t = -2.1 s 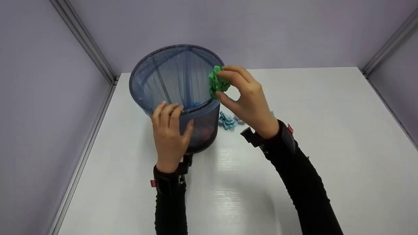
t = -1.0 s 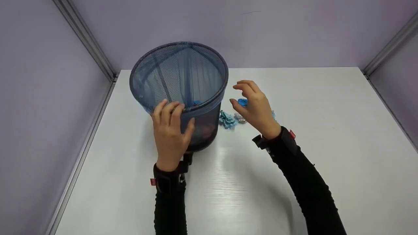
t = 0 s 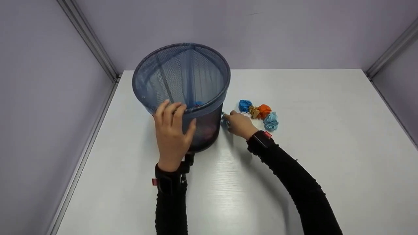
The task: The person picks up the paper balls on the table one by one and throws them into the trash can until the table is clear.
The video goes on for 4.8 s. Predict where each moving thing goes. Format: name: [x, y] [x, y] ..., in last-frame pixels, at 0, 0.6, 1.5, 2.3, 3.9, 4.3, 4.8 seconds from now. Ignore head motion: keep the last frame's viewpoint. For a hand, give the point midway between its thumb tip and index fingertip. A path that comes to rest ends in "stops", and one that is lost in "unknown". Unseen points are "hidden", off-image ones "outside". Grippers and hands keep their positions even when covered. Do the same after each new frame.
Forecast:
light blue paper ball: [226, 121] [227, 120] [241, 94] [209, 77] hidden hidden hidden
right hand: [227, 124] [230, 123] [243, 102] [215, 91] [266, 110] [267, 119] [268, 122]

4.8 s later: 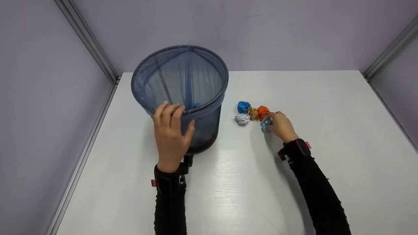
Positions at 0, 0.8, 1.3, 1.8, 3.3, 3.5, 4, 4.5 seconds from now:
light blue paper ball: [266, 125] [261, 96] [229, 77] [186, 99] stops
orange paper ball: [263, 112] [263, 112] [263, 112] [263, 112] [264, 111] [264, 112] [269, 107] [256, 89]
right hand: [266, 123] [262, 102] [231, 88] [214, 91] [262, 109] [263, 113] [268, 106] [256, 88]

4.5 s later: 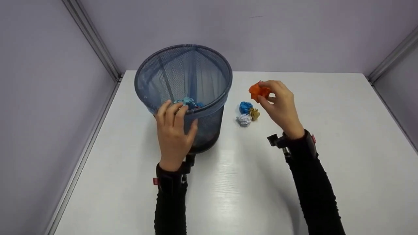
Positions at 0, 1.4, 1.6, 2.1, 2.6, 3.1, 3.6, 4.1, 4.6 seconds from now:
white paper ball: [244, 120] [244, 120] [244, 120] [244, 120] [242, 120] [244, 124] [242, 128] [242, 120] [248, 91]
right hand: [259, 91] [237, 103] [245, 106] [244, 109] [241, 119] [242, 124] [239, 126] [242, 117] [250, 95]

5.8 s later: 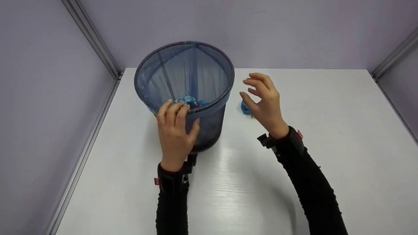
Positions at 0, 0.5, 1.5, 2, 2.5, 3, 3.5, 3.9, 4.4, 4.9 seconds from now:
dark blue paper ball: [246, 108] [246, 108] [242, 110] [245, 93] [236, 79] hidden hidden hidden hidden hidden
mustard yellow paper ball: [258, 117] [258, 117] [258, 117] [258, 117] [258, 117] [258, 117] [258, 117] [247, 122] [250, 121] hidden
right hand: [243, 88] [255, 98] [243, 111] [243, 94] [234, 81] [216, 83] [245, 100] [247, 118] [250, 118] unknown

